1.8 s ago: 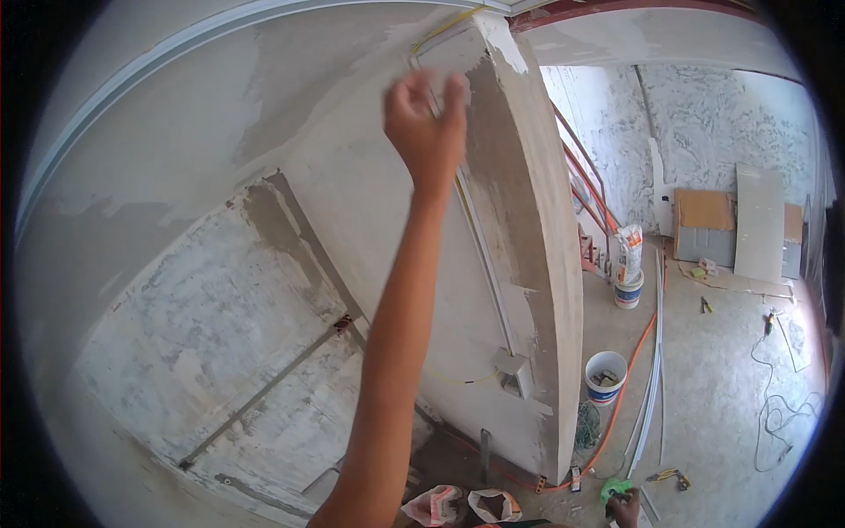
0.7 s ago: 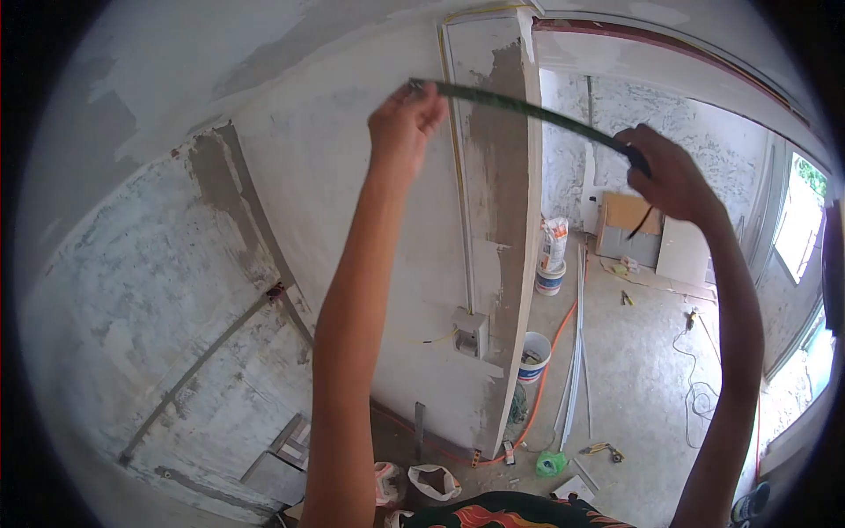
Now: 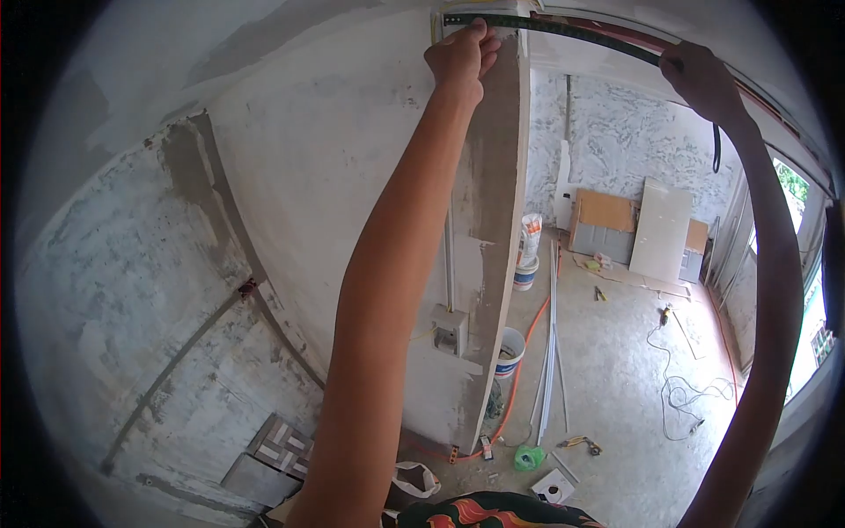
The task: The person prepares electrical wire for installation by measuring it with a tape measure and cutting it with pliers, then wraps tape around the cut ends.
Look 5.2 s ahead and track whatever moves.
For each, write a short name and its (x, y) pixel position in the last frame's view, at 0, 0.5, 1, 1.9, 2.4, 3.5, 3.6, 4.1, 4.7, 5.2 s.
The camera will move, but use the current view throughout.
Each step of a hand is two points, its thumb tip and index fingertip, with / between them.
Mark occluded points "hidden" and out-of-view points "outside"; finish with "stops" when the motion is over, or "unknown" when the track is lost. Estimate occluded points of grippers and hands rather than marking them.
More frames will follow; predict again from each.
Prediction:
black tape measure with green blade: (672, 65) (668, 58) (667, 52) (665, 54) (665, 52) (653, 48) stops
right hand: (667, 62)/(672, 61) (662, 56)/(667, 54) (661, 50)/(665, 48) (660, 48)/(663, 47) (659, 47)/(661, 46) (649, 43)/(652, 44) (649, 45)/(653, 45) (654, 48)/(657, 52) stops

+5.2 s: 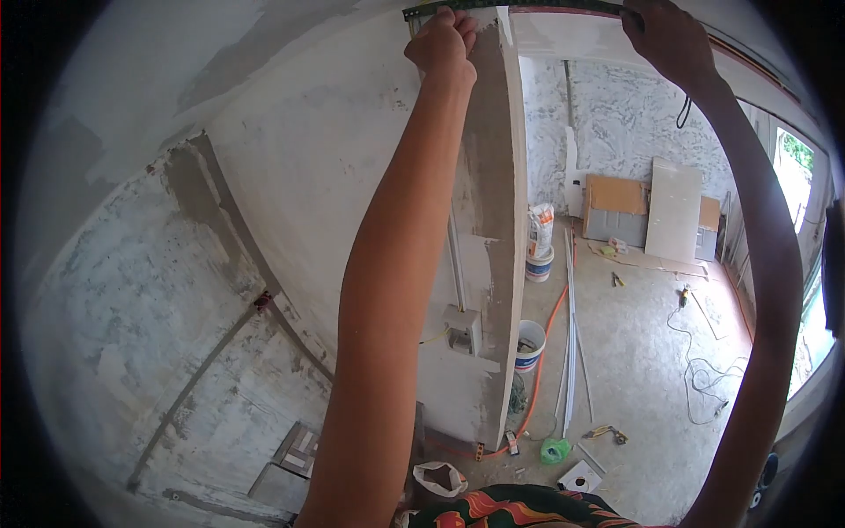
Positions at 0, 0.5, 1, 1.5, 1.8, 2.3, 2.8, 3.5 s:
black tape measure with green blade: (634, 21) (634, 21) (634, 23) (633, 22) (633, 21) (645, 55) (579, 274) (512, 464)
left hand: (452, 12)/(453, 12) (451, 12)/(453, 12) (450, 15)/(453, 14) (446, 11)/(454, 13) (446, 10)/(455, 14) (444, 15)/(452, 16) (490, 177)/(491, 182) (381, 100)/(389, 100)
right hand: (636, 16)/(641, 24) (637, 17)/(643, 25) (635, 17)/(640, 23) (637, 16)/(642, 24) (636, 16)/(641, 24) (639, 45)/(645, 43) (566, 266)/(569, 259) (493, 467)/(501, 445)

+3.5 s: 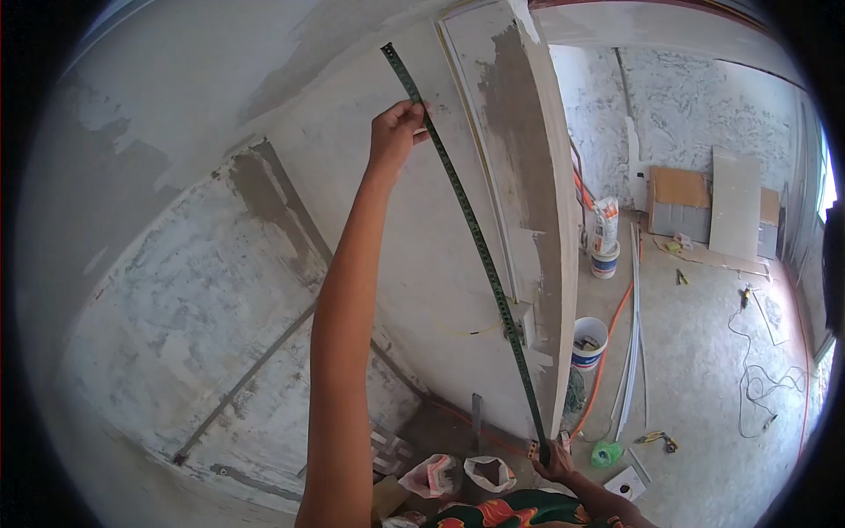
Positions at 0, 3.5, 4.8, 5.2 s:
black tape measure with green blade: (544, 454) (519, 404) hidden (620, 500)
left hand: (421, 107)/(430, 107) (445, 202)/(440, 201) (469, 526)/(467, 522) (484, 501)/(483, 496)
right hand: (535, 461)/(545, 439) (527, 433)/(537, 420) (576, 492)/(586, 487) (610, 492)/(618, 492)

